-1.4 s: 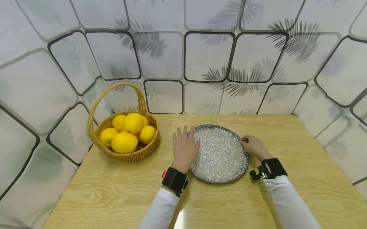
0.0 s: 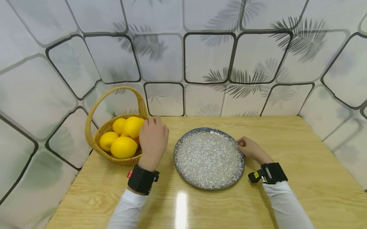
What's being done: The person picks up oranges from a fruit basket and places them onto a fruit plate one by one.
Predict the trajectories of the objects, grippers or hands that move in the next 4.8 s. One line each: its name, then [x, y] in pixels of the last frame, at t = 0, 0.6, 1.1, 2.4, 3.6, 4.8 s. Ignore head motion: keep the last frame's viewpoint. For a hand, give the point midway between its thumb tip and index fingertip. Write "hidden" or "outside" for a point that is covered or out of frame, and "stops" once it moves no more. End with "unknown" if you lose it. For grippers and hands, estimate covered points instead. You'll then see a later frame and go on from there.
yellow-orange citrus fruit: [134, 127] [133, 126] [133, 126] [164, 120] [201, 132] [202, 134]
left hand: [162, 123] [135, 123] [135, 123] [167, 120] [205, 132] [206, 133]

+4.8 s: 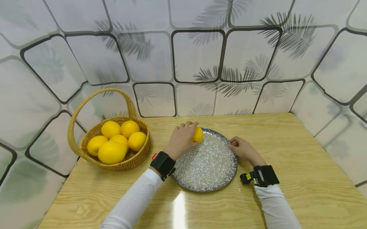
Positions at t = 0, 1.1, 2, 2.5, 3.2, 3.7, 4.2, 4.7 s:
left hand: [198, 133] [198, 137] [198, 139] [196, 139] [183, 138] [158, 134] [124, 139] [118, 147]

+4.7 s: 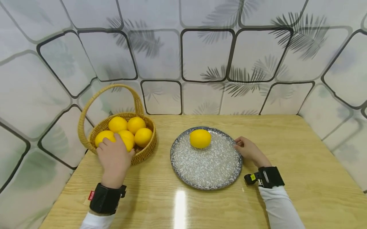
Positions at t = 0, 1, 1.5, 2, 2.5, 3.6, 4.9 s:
yellow-orange citrus fruit: [118, 148] [128, 140] [144, 139] [161, 144] [176, 147] [181, 148] [181, 148]
left hand: [125, 142] [134, 138] [149, 137] [167, 143] [181, 146] [186, 148] [174, 135]

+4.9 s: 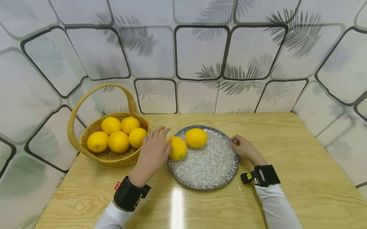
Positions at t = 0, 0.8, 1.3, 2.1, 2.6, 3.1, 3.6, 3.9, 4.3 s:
left hand: [170, 135] [127, 134] [124, 140] [125, 142] [124, 140] [124, 137] stops

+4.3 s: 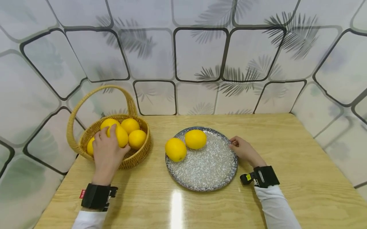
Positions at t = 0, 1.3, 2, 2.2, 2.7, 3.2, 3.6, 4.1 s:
yellow-orange citrus fruit: [119, 137] [150, 148] [179, 164] [182, 166] [185, 167] [187, 167] stops
left hand: [122, 136] [154, 148] [182, 163] [186, 166] stops

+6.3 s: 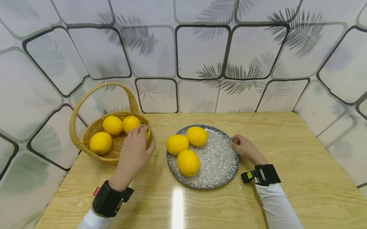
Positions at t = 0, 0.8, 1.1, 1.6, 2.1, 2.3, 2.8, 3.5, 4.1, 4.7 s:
yellow-orange citrus fruit: [139, 137] [139, 137] [137, 139] [133, 143] [133, 143] [133, 143] [131, 140] [138, 132] [159, 131] [191, 136]
left hand: [152, 134] [142, 131] [141, 135] [135, 140] [134, 142] [134, 140] [132, 137] [139, 131] [161, 130] [194, 135]

